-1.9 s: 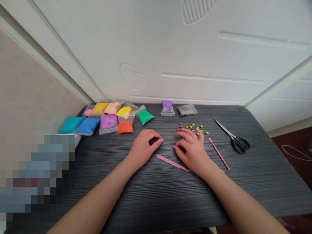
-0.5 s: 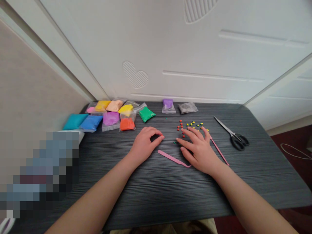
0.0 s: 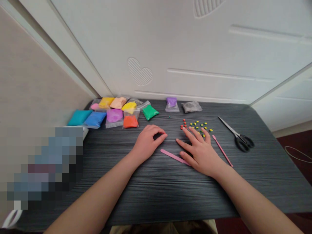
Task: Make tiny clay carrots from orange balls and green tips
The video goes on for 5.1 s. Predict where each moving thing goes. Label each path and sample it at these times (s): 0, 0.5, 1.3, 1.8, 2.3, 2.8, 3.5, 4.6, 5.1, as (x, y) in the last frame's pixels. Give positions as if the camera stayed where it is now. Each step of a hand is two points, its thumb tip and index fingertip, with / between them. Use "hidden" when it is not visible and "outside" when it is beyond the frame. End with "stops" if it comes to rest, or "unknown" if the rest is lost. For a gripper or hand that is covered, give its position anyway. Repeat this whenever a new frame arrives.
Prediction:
right hand: (182, 155)/(177, 143) (181, 158)/(176, 144) (179, 161)/(176, 144) (183, 147)/(180, 140) (180, 142)/(179, 142) (182, 145)/(181, 145) (183, 145)/(181, 146) (185, 149)/(179, 146) (185, 153)/(180, 147)

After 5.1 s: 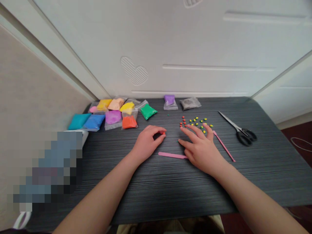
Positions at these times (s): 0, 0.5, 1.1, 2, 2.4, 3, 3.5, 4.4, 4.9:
right hand: (185, 150)/(180, 144) (185, 151)/(180, 144) (184, 151)/(179, 145) (184, 149)/(178, 141) (184, 150)/(178, 143) (181, 152)/(178, 144) stops

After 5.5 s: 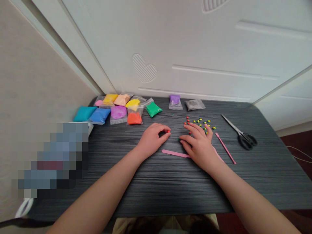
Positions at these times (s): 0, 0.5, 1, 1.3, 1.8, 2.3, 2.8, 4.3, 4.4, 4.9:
pink curved tweezers: (178, 154) (178, 154) (178, 154) (178, 154) (178, 154) (178, 154) (178, 154) (206, 144) (210, 147) (198, 139)
pink clay knife tool: (217, 153) (217, 153) (215, 151) (214, 150) (212, 148) (214, 148) (191, 139) hidden (198, 147) (186, 143)
right hand: (183, 141)/(180, 140) (182, 140)/(180, 139) (188, 140)/(183, 140) (200, 133)/(196, 130) (215, 152)/(214, 148) (213, 151)/(213, 150) (193, 143)/(192, 140) (211, 154)/(208, 138) (201, 154)/(196, 139) (188, 145)/(193, 151)

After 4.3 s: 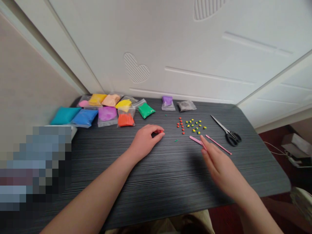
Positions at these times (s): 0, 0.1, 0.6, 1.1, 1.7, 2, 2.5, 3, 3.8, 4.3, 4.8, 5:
pink curved tweezers: (200, 142) (204, 145) (192, 138) stops
pink clay knife tool: hidden (193, 146) (181, 143) (180, 143) (178, 143) (178, 143) (178, 144) (178, 144) (176, 144) (180, 142) (188, 140) (184, 143)
right hand: (204, 153)/(200, 137) (195, 153)/(190, 139) (183, 145)/(186, 151) (181, 146)/(186, 151) (180, 148)/(182, 150) (180, 148)/(184, 151) (181, 149)/(184, 150) (182, 149)/(185, 151) (179, 149)/(183, 151) (182, 147)/(186, 152) (190, 145)/(184, 142) (189, 148)/(183, 140)

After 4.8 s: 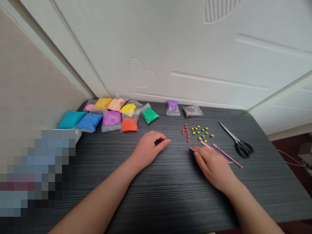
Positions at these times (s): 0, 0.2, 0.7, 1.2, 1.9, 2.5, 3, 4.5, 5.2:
left hand: (170, 141)/(167, 144) (170, 141)/(167, 144) (169, 143)/(167, 142) (167, 140)/(168, 140) (164, 155)/(165, 150) (166, 162)/(165, 158) (169, 147)/(166, 148) (170, 152)/(170, 150) (172, 151)/(169, 151)
right hand: (196, 156)/(190, 151) (194, 158)/(188, 149) (198, 155)/(192, 149) (194, 153)/(189, 150) (197, 155)/(194, 153) (196, 153)/(193, 151) (196, 153)/(193, 152) (191, 157)/(188, 153) (185, 160)/(179, 151)

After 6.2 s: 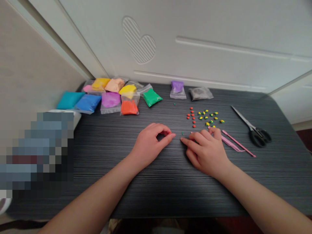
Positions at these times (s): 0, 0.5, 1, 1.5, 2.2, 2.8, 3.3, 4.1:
right hand: (188, 148)/(182, 140) (188, 148)/(181, 139) (187, 148)/(181, 139) (191, 148)/(185, 142) (189, 150)/(182, 140) (193, 140)/(190, 138) (192, 142)/(190, 141) (188, 144)/(187, 143)

